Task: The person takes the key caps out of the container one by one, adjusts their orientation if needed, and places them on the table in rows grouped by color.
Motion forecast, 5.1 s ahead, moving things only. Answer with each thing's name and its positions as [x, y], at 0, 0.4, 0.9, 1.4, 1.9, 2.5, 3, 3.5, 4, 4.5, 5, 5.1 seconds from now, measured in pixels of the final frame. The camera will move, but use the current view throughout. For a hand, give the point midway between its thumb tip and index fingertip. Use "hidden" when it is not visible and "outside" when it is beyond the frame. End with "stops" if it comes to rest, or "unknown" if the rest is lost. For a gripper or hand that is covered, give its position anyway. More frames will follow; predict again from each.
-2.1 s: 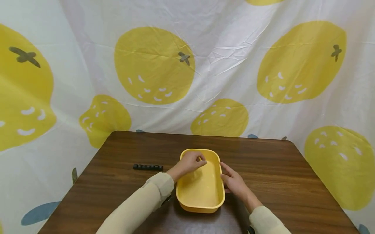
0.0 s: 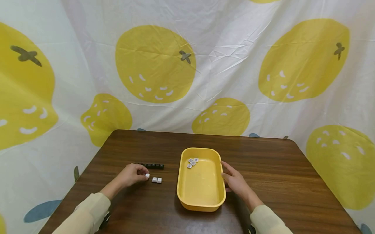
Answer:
white keycap: [189, 166] [189, 166] [189, 166] [189, 166] [189, 166] [190, 167] hidden hidden hidden [194, 156] stops
left hand: [154, 172] [155, 176] [156, 176] [162, 165] [186, 155] [193, 160] [192, 167] [192, 167] [194, 159] [197, 155] stops

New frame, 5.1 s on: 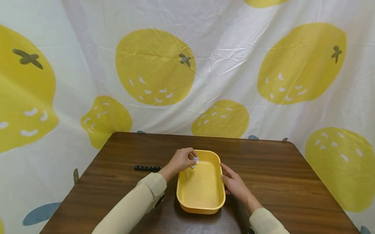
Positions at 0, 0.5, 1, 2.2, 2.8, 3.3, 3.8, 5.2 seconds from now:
white keycap: [196, 159] [195, 159] hidden [165, 158] [143, 177] [146, 181] [146, 181] hidden
left hand: [198, 158] [198, 157] [197, 156] [170, 157] [149, 174] [151, 178] [152, 179] [194, 154]

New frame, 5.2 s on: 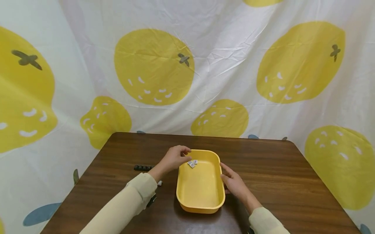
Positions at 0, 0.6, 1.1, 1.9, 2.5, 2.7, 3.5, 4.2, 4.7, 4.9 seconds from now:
white keycap: [195, 162] [200, 165] [204, 168] [204, 170] [203, 167] [204, 165] [191, 160] [180, 155] [157, 158] [145, 164]
left hand: [193, 153] [198, 161] [202, 163] [206, 168] [203, 166] [204, 164] [203, 159] [184, 153] [162, 156] [152, 161]

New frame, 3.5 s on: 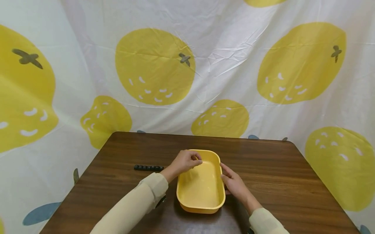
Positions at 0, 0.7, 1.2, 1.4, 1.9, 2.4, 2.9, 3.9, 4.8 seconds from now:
white keycap: [191, 160] [180, 155] [157, 158] [145, 164] [140, 178] [142, 180] [142, 180] hidden [142, 180]
left hand: [203, 160] [184, 153] [162, 156] [152, 161] [146, 175] [147, 177] [147, 177] [184, 154] [196, 163]

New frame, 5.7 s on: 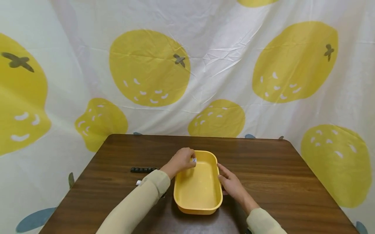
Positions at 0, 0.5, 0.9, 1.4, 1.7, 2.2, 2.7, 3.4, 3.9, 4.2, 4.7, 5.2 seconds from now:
white keycap: [195, 160] [198, 160] [197, 160] [195, 160] [190, 158] [173, 158] [143, 166] [133, 181] stops
left hand: [196, 159] [200, 159] [200, 158] [198, 158] [193, 157] [178, 156] [150, 163] [139, 179] [140, 178] [145, 168] [180, 154] [200, 153]

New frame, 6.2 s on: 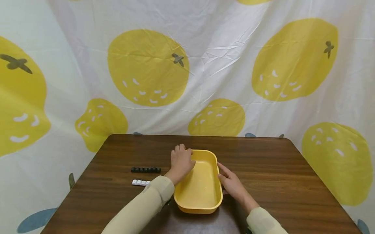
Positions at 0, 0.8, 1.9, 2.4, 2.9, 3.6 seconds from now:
white keycap: hidden [190, 165] [195, 158] stops
left hand: [195, 155] [192, 163] [197, 156] stops

